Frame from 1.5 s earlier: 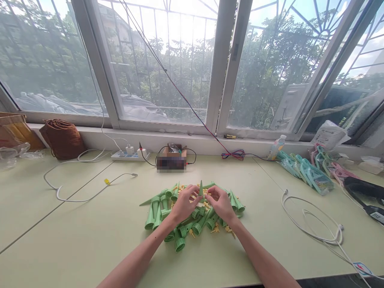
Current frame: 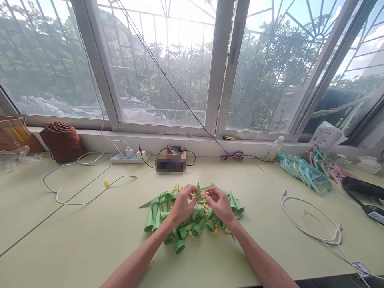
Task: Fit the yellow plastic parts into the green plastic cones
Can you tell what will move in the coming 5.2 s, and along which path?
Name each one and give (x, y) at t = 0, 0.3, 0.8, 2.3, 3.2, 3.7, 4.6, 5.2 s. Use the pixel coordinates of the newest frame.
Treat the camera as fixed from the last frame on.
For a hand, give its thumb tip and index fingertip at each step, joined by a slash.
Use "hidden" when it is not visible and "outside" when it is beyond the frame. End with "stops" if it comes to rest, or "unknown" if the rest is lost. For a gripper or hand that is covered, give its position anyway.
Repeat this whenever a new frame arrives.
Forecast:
left hand: (199, 195)/(199, 196) (199, 194)/(199, 195) (200, 194)/(202, 191) (199, 191)/(200, 197) (204, 198)/(202, 192) (201, 192)/(199, 188) (200, 191)/(201, 187) (200, 191)/(201, 190)
right hand: (205, 194)/(205, 194) (204, 195)/(204, 195) (207, 192)/(205, 195) (204, 196)/(206, 203) (209, 191)/(209, 197) (208, 192)/(207, 197) (204, 198)/(205, 205) (203, 198)/(205, 206)

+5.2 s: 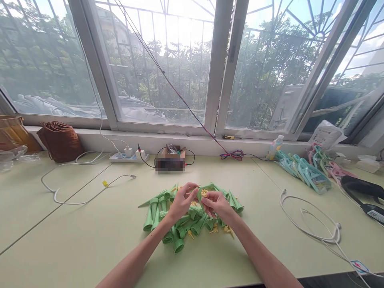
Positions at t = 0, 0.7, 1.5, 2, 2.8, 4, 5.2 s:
left hand: (199, 190)/(200, 189) (203, 193)/(202, 186) (202, 194)/(203, 188) (202, 194)/(202, 189) (201, 196)/(200, 189) (203, 196)/(205, 187) (204, 199)/(206, 189)
right hand: (202, 198)/(204, 206) (205, 194)/(205, 202) (203, 195)/(205, 203) (204, 195)/(205, 204) (205, 193)/(206, 201) (207, 190)/(206, 200) (207, 192)/(212, 202)

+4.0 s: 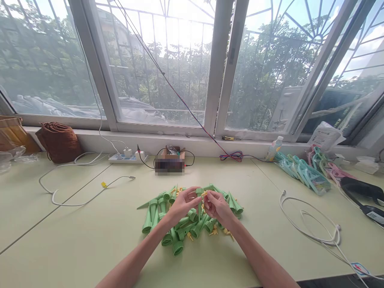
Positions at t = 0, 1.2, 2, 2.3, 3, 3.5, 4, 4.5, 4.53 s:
green plastic cone: (200, 200) (201, 197) (202, 198) (200, 199) (200, 194) (198, 195) (203, 194) (205, 189) (204, 188)
left hand: (203, 197)/(205, 189) (203, 201)/(205, 190) (201, 192)/(203, 189) (199, 189)/(198, 203) (202, 195)/(206, 190) (196, 187)/(204, 192) (202, 196)/(204, 203) (203, 197)/(206, 197) (204, 197)/(205, 196)

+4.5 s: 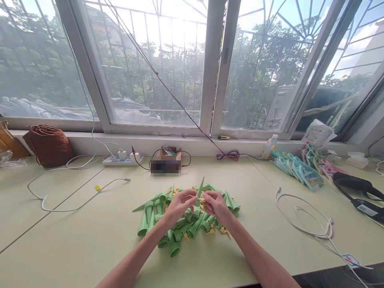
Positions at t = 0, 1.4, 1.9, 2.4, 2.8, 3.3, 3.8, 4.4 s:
green plastic cone: (200, 189) (198, 188) (194, 191) (204, 181) (199, 187) stops
small yellow plastic valve: (202, 200) (204, 199) (202, 201) (208, 191) (205, 195) (204, 198) (203, 197) (202, 195)
left hand: (199, 198)/(201, 196) (200, 197)/(200, 196) (200, 202)/(194, 204) (207, 188)/(203, 193) (202, 195)/(203, 196) (199, 196)/(200, 197) stops
right hand: (203, 194)/(208, 205) (203, 195)/(209, 203) (203, 198)/(207, 205) (209, 188)/(212, 196) (205, 192)/(210, 202) (203, 193)/(208, 203) (202, 193)/(206, 203) (202, 193)/(204, 203)

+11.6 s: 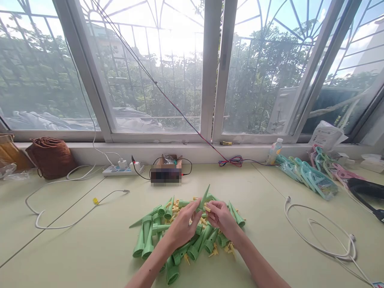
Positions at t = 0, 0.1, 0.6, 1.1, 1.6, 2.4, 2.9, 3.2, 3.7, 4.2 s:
left hand: (201, 213)/(205, 199) (202, 213)/(206, 200) (201, 211)/(208, 207) (201, 212)/(206, 201) (200, 212)/(203, 200) stops

